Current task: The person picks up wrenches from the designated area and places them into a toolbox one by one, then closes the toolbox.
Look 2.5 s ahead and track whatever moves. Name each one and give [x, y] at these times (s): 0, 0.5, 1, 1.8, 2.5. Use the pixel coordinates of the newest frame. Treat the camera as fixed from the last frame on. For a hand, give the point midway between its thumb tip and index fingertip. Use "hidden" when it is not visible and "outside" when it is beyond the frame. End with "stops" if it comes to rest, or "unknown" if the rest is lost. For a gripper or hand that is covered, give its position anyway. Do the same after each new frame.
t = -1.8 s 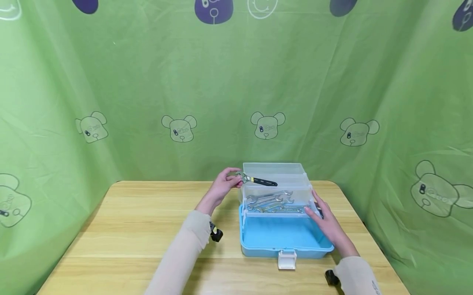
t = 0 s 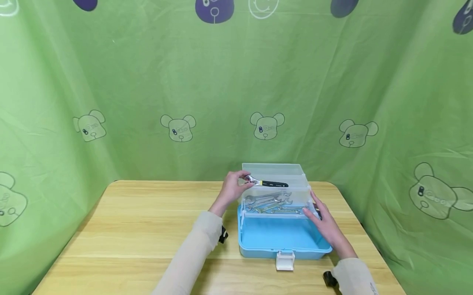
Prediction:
left hand: [263, 178] [262, 176] [263, 178] [253, 191] [254, 201]

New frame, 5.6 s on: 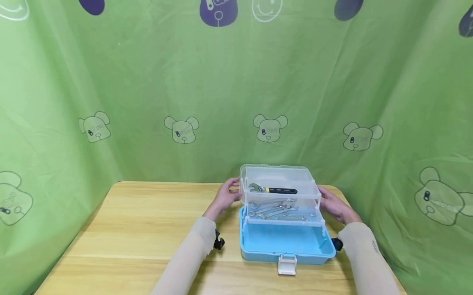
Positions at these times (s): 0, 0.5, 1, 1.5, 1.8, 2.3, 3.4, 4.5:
blue toolbox with clear lid: [284, 219] [284, 218] [285, 218] [285, 218] [286, 218] [283, 215] [279, 210] [277, 207]
left hand: [253, 185] [252, 176] [254, 173] [255, 171] [254, 174] [254, 176] [252, 189] [251, 196]

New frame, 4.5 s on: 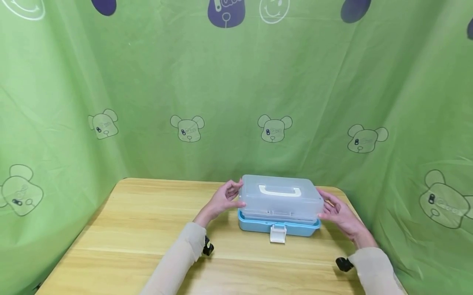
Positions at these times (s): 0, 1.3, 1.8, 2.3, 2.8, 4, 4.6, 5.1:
left hand: [255, 196] [255, 204] [255, 200] [255, 200] [255, 196] [259, 189] stops

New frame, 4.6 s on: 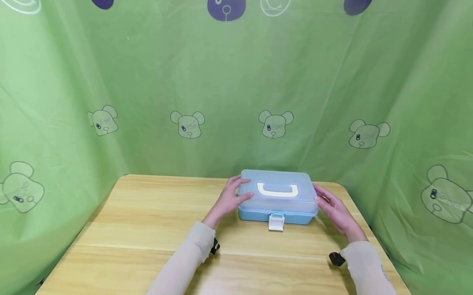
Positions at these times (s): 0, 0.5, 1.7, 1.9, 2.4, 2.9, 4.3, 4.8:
right hand: [325, 190] [331, 198] [294, 223] [294, 223] [294, 222] [296, 223] [294, 215] [294, 211]

